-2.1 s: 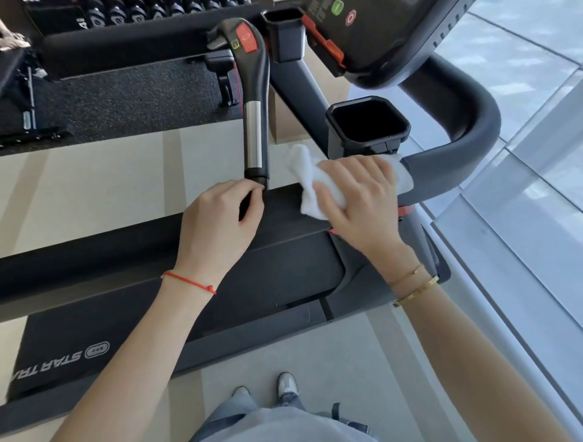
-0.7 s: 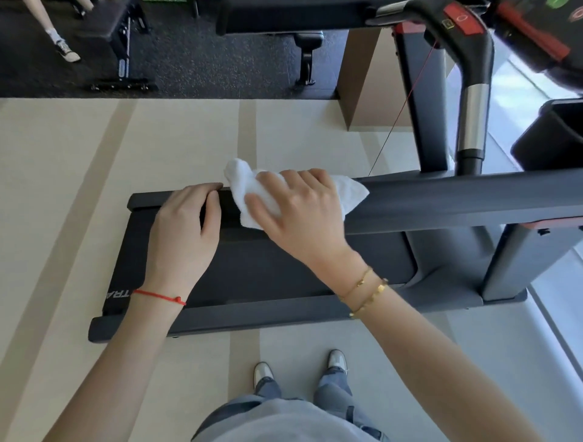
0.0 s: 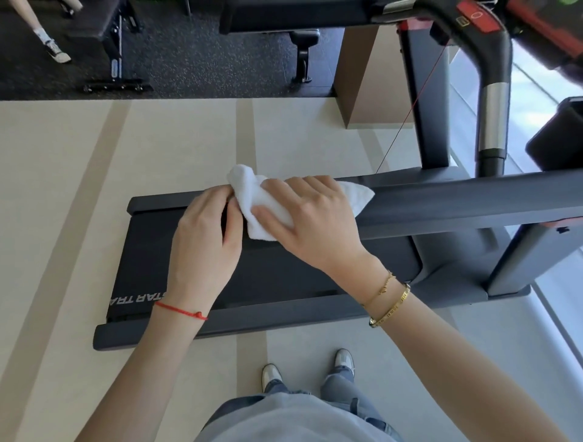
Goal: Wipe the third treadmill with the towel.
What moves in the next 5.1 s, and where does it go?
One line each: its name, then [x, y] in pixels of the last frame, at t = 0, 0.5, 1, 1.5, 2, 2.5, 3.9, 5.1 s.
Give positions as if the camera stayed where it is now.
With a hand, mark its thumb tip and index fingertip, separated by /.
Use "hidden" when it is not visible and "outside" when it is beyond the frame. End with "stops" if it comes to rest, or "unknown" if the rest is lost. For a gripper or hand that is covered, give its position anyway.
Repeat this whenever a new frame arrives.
white towel: [287, 200] [410, 189] [549, 157] outside outside outside [557, 113] [576, 129]
left hand: [225, 200]/[236, 207] [359, 170]/[361, 176] [508, 128]/[503, 133] outside [572, 122]/[560, 106] [582, 124]/[562, 113] outside/[560, 118] [566, 115]/[568, 102]
right hand: [262, 200]/[275, 191] [391, 181]/[391, 180] [542, 153]/[533, 146] outside outside outside [566, 111]/[544, 102] [582, 148]/[572, 155]

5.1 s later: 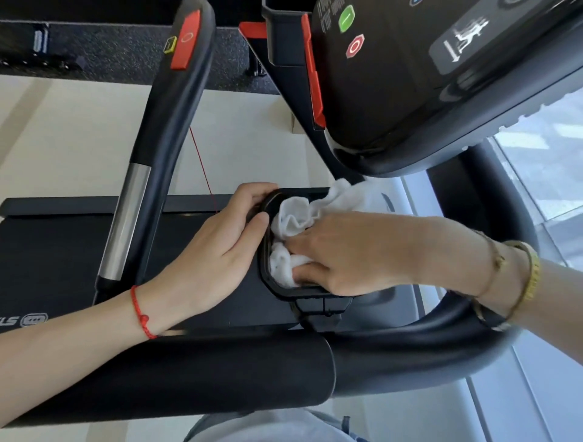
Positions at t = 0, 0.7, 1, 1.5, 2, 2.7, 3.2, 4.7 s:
white towel: [305, 228] [313, 246] [337, 247] [340, 246] [360, 246] [407, 226] [366, 223] [315, 293]
left hand: [262, 214]/[281, 188] [259, 212]/[278, 186] [259, 214]/[278, 187] [261, 215]/[279, 188] [261, 211]/[279, 184] [260, 213]/[278, 184] [262, 212]/[278, 182] [222, 243]/[260, 196]
right hand: [291, 265]/[303, 264] [290, 263]/[322, 276] [316, 291]/[325, 287] [363, 271]/[361, 246] [376, 287]/[386, 267] [438, 264]/[459, 261] [350, 233]/[380, 254] [287, 329]/[268, 264]

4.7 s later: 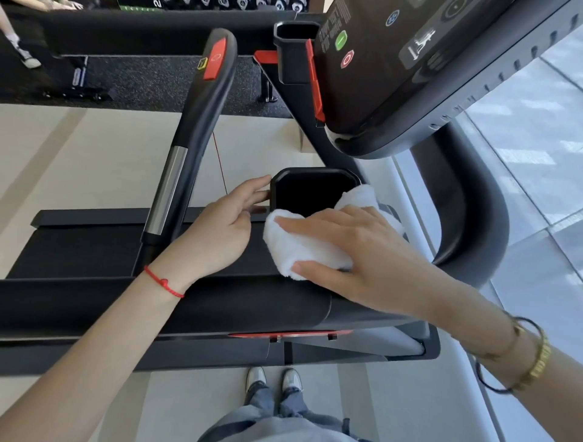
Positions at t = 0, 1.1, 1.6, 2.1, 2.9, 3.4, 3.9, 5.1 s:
white towel: [314, 235] [361, 200] [370, 225] [343, 180] [293, 174] [360, 208] [363, 225] [318, 219]
left hand: [240, 211]/[271, 173] [287, 198]/[283, 158] [288, 197]/[286, 158] [291, 198]/[279, 156] [281, 194]/[285, 176] [281, 192]/[287, 165] [278, 191]/[287, 167] [261, 192]/[280, 172]
right hand: [292, 259]/[277, 217] [349, 194]/[368, 179] [349, 186]/[358, 207] [330, 193]/[342, 157] [287, 180]/[291, 158] [344, 191]/[353, 182] [346, 197]/[341, 212] [279, 207]/[301, 213]

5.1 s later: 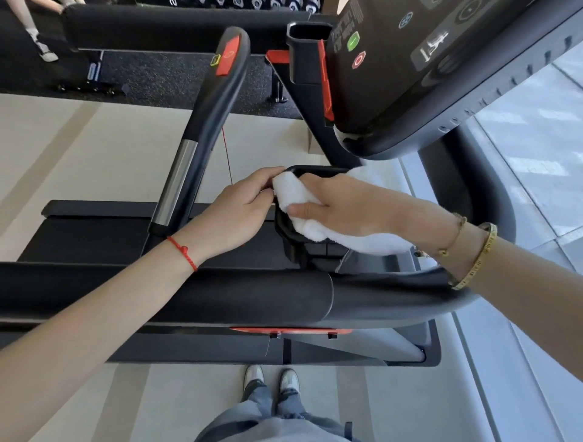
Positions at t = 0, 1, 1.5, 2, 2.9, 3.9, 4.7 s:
white towel: [323, 217] [319, 221] [329, 204] [337, 214] [321, 230] [299, 205] [239, 291]
left hand: [268, 188]/[288, 169] [274, 193]/[289, 160] [273, 196]/[285, 160] [272, 196]/[287, 161] [241, 186]/[279, 171] [227, 225]/[245, 171] [99, 281]/[120, 266]
right hand: [286, 203]/[306, 211] [307, 216]/[318, 223] [325, 208]/[320, 225] [297, 220]/[330, 229] [277, 249]/[267, 207] [261, 201]/[261, 182] [156, 314]/[180, 267]

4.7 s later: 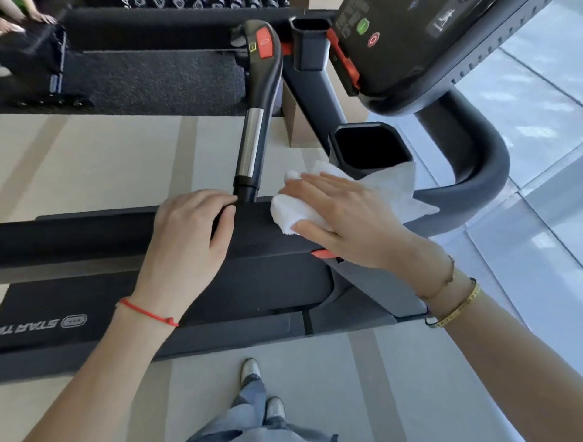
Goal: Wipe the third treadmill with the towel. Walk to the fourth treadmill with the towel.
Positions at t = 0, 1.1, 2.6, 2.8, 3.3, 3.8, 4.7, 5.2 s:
white towel: [346, 196] [130, 225] outside outside outside outside outside outside
left hand: [226, 211]/[232, 204] [18, 225]/[36, 214] outside outside unknown
right hand: [293, 217]/[287, 194] [60, 242]/[92, 204] outside outside outside outside outside outside

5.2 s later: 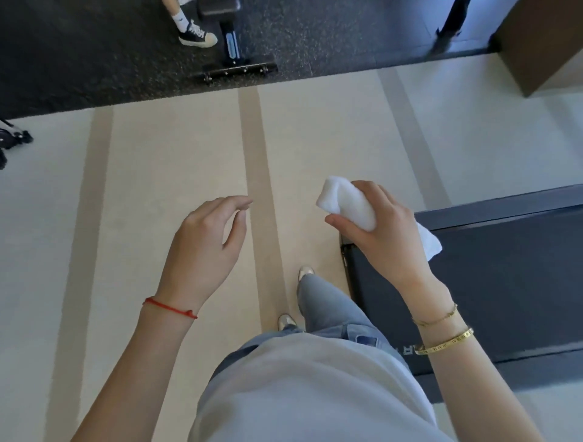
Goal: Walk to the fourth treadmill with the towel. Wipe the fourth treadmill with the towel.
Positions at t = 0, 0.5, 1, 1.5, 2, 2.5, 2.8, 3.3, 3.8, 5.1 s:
white towel: [366, 213] [390, 65] outside outside outside outside outside outside outside outside
left hand: [237, 214]/[248, 202] [296, 52]/[305, 48] outside outside outside outside outside outside outside outside
right hand: [330, 217]/[347, 194] [361, 63]/[380, 53] outside outside outside outside outside outside outside outside

